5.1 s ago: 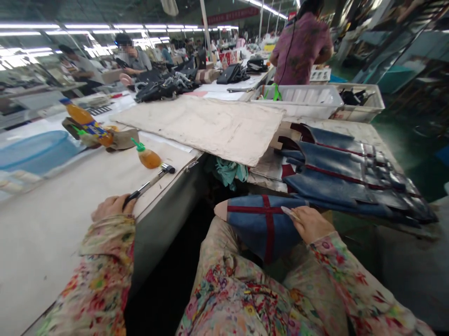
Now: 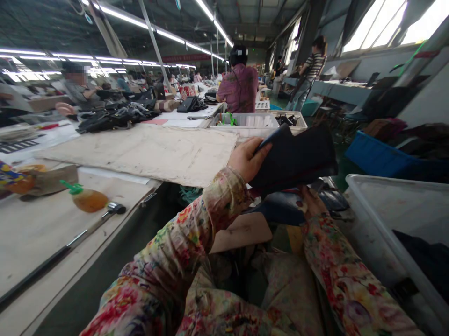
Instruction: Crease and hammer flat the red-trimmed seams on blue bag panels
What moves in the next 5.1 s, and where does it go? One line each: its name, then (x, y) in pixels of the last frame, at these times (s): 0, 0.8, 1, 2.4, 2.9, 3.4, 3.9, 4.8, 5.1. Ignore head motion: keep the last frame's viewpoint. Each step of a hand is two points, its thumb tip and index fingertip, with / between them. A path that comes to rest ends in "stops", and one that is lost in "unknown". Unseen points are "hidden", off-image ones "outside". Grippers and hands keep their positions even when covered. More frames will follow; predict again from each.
blue bag panel with red seams: (293, 161) (189, 203) (199, 230) (230, 239) (230, 238) (230, 238) (232, 235) (228, 235) (227, 235)
small gray creasing tool: hidden (270, 157) (231, 182) (279, 242) (279, 242) (279, 242) (291, 233) (262, 226) (248, 229)
left hand: (271, 146)/(267, 154) (114, 221)/(116, 207) (157, 245)/(157, 241) (244, 243)/(252, 231) (244, 238)/(250, 230) (244, 238)/(247, 234) (267, 240)/(265, 227) (257, 238)/(258, 229) (242, 241)/(246, 232)
right hand: (304, 187)/(301, 184) (247, 172)/(249, 164) (229, 193)/(236, 194) (276, 245)/(272, 235) (277, 247)/(273, 236) (277, 247)/(273, 236) (281, 236)/(278, 228) (264, 236)/(260, 226) (253, 241)/(246, 230)

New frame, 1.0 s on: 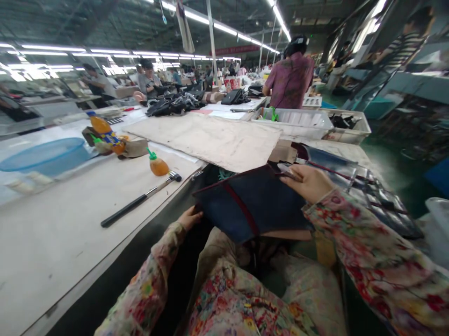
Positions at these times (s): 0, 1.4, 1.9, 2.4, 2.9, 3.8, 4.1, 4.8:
blue bag panel with red seams: (247, 205) (270, 223) (270, 223) (270, 223) (271, 221) (268, 219) (268, 218) (270, 224)
small gray creasing tool: (286, 170) (319, 243) (320, 243) (320, 243) (336, 238) (301, 222) (287, 221) (280, 224)
left hand: (207, 210)/(205, 207) (281, 232)/(292, 224) (283, 227)/(290, 222) (283, 227)/(285, 225) (307, 237)/(306, 224) (296, 232)/(298, 224) (280, 230)/(284, 223) (263, 232)/(266, 221)
right hand: (282, 180)/(289, 182) (315, 244)/(311, 234) (317, 246)/(312, 236) (317, 246)/(313, 235) (324, 238)/(319, 230) (304, 232)/(300, 222) (290, 233)/(284, 221) (286, 232)/(280, 223)

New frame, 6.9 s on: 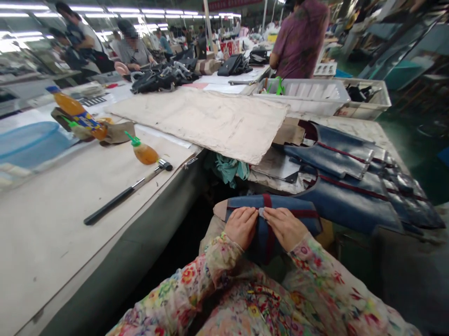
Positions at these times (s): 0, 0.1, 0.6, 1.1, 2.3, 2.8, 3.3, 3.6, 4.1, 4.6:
black-handled hammer: (130, 190) (130, 190) (130, 190) (130, 190) (239, 217) (243, 228) (247, 233) (246, 232) (225, 214) hidden
small gray creasing tool: (263, 213) (260, 213) (234, 210) (252, 212) (289, 220) (291, 221) (290, 221) (291, 222) (291, 220) (301, 215)
left hand: (255, 222)/(260, 212) (252, 222)/(257, 212) (226, 220)/(230, 210) (229, 220)/(231, 211) (226, 241)/(227, 244) (228, 243)/(228, 243) (229, 250)/(229, 250) (229, 246)/(229, 246) (213, 229)/(212, 226) unknown
right hand: (272, 219)/(262, 211) (267, 220)/(259, 213) (239, 216)/(232, 211) (260, 219)/(250, 213) (296, 233)/(289, 221) (297, 232)/(290, 221) (298, 233)/(290, 221) (298, 233)/(291, 221) (296, 231)/(293, 216) (305, 224)/(302, 215)

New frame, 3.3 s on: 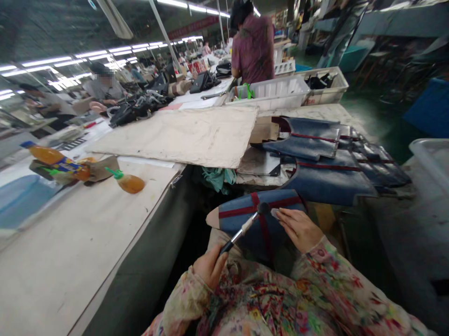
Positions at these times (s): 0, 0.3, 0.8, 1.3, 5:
black-handled hammer: (239, 234) (237, 234) (216, 222) hidden (115, 227)
blue bag panel with red seams: (261, 220) (262, 220) (261, 219) (261, 218) (316, 168)
small gray creasing tool: (275, 213) (276, 213) (276, 211) (285, 204) (304, 137)
left hand: (224, 255)/(226, 255) (223, 251)/(225, 251) (205, 239)/(206, 236) unknown
right hand: (284, 222)/(275, 212) (284, 222)/(276, 213) (282, 221)/(277, 208) (289, 212)/(286, 204) (299, 130)/(297, 137)

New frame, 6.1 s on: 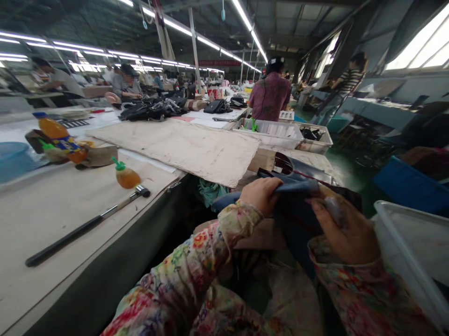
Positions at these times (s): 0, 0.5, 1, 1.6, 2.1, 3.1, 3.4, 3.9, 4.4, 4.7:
blue bag panel with red seams: (302, 213) (360, 153) (271, 176) (223, 217) (214, 200) (249, 248) (251, 247) (246, 238) stops
small gray creasing tool: (335, 211) hidden hidden (272, 188) (281, 180) (301, 232) (297, 218) (293, 248) stops
left hand: (281, 194)/(285, 187) (328, 122)/(310, 131) (185, 164)/(184, 154) (179, 229)/(180, 222) (156, 207)/(156, 200) (200, 239)/(201, 231) (218, 220)/(222, 212) (265, 240)/(271, 226) (265, 238)/(268, 232) (274, 238)/(276, 230)
right hand: (317, 211)/(315, 193) (329, 243)/(326, 229) (325, 187)/(333, 186) (261, 192)/(268, 195) (267, 185)/(272, 188) (297, 236)/(294, 235) (291, 217)/(289, 214) (290, 249)/(287, 241) stops

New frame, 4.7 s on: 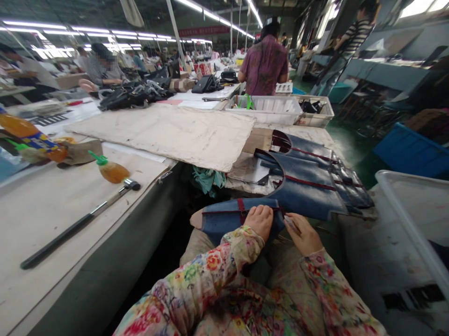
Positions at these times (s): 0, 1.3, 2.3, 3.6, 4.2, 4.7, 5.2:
blue bag panel with red seams: (241, 218) (241, 220) (241, 228) (242, 224) (240, 227) (238, 226) (241, 228)
small gray creasing tool: (290, 223) (257, 211) (247, 216) (256, 212) (233, 213) (209, 214) (222, 214)
left hand: (271, 219)/(273, 210) (252, 220)/(254, 212) (237, 222)/(237, 218) (236, 223)/(240, 215) (228, 224)/(231, 213) (205, 226)/(207, 215) (206, 227)/(206, 215)
right hand: (287, 225)/(284, 219) (262, 221)/(256, 212) (251, 220)/(245, 215) (263, 218)/(254, 211) (237, 216)/(233, 212) (211, 218)/(208, 216) (226, 219)/(222, 215)

